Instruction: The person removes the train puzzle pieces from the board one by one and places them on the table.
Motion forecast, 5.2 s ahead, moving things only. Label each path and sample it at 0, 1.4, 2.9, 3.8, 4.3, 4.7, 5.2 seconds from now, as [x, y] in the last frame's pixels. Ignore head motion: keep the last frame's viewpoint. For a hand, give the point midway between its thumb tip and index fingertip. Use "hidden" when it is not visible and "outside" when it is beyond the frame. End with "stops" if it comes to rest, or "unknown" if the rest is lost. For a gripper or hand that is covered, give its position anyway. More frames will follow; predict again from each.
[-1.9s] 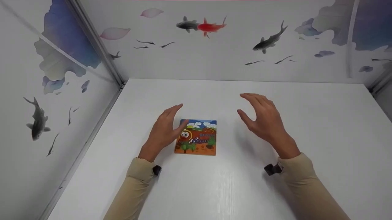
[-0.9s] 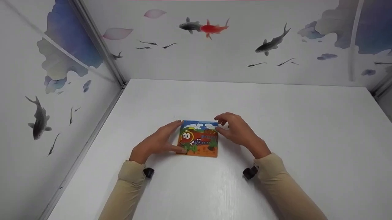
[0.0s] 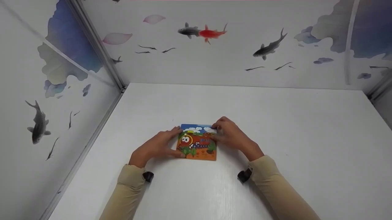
corner puzzle piece with white cloud and orange tab: [210, 131] [209, 131] [209, 131] [209, 131] [212, 130] [220, 131] [246, 138]
left hand: [187, 142] [189, 144] [190, 145] [195, 143] [196, 145] stops
right hand: [213, 133] [214, 132] [213, 131] [213, 131] [218, 129] [226, 132] [252, 138]

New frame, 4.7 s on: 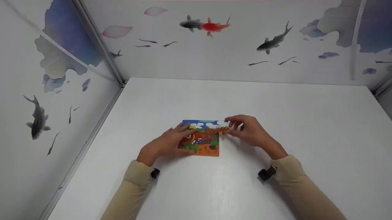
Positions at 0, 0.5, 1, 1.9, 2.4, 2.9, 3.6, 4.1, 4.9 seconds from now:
corner puzzle piece with white cloud and orange tab: [223, 127] [249, 134] [267, 131] stops
right hand: [229, 128] [255, 134] [273, 133] [268, 130] [237, 130] [218, 132] [213, 129] stops

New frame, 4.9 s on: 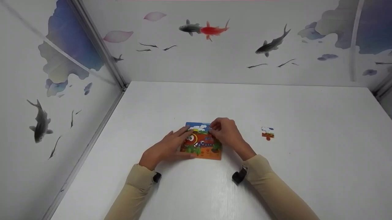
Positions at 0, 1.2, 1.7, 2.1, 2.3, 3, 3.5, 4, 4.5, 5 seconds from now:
blue sky edge puzzle piece with cloud and green tab: [204, 128] [203, 128] [204, 128] [204, 128] [204, 128] [210, 126] [218, 128] [231, 132] [242, 130] [249, 127]
right hand: [212, 129] [211, 129] [211, 129] [212, 130] [213, 130] [220, 127] [229, 130] [242, 134] [252, 133] [260, 129]

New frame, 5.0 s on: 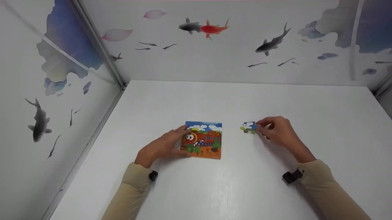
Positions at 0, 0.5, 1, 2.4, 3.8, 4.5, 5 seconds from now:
right hand: [260, 128] [261, 131] [261, 131] [240, 128] [205, 133] [199, 135] [198, 134]

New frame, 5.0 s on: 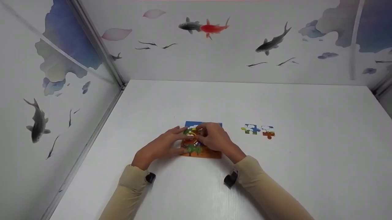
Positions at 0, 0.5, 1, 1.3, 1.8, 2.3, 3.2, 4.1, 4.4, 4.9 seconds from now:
blue and green corner puzzle piece with yellow tab: [191, 128] [192, 127] [192, 128] [193, 128] [193, 128] [201, 128] [227, 128] [238, 125] stops
right hand: [198, 134] [199, 133] [200, 131] [201, 131] [202, 131] [206, 131] [233, 129] [245, 126] stops

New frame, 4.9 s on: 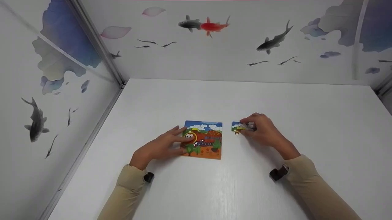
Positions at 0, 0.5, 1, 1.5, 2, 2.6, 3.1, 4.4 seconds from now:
right hand: [243, 128] [242, 128] [239, 126] [228, 132] [221, 140] stops

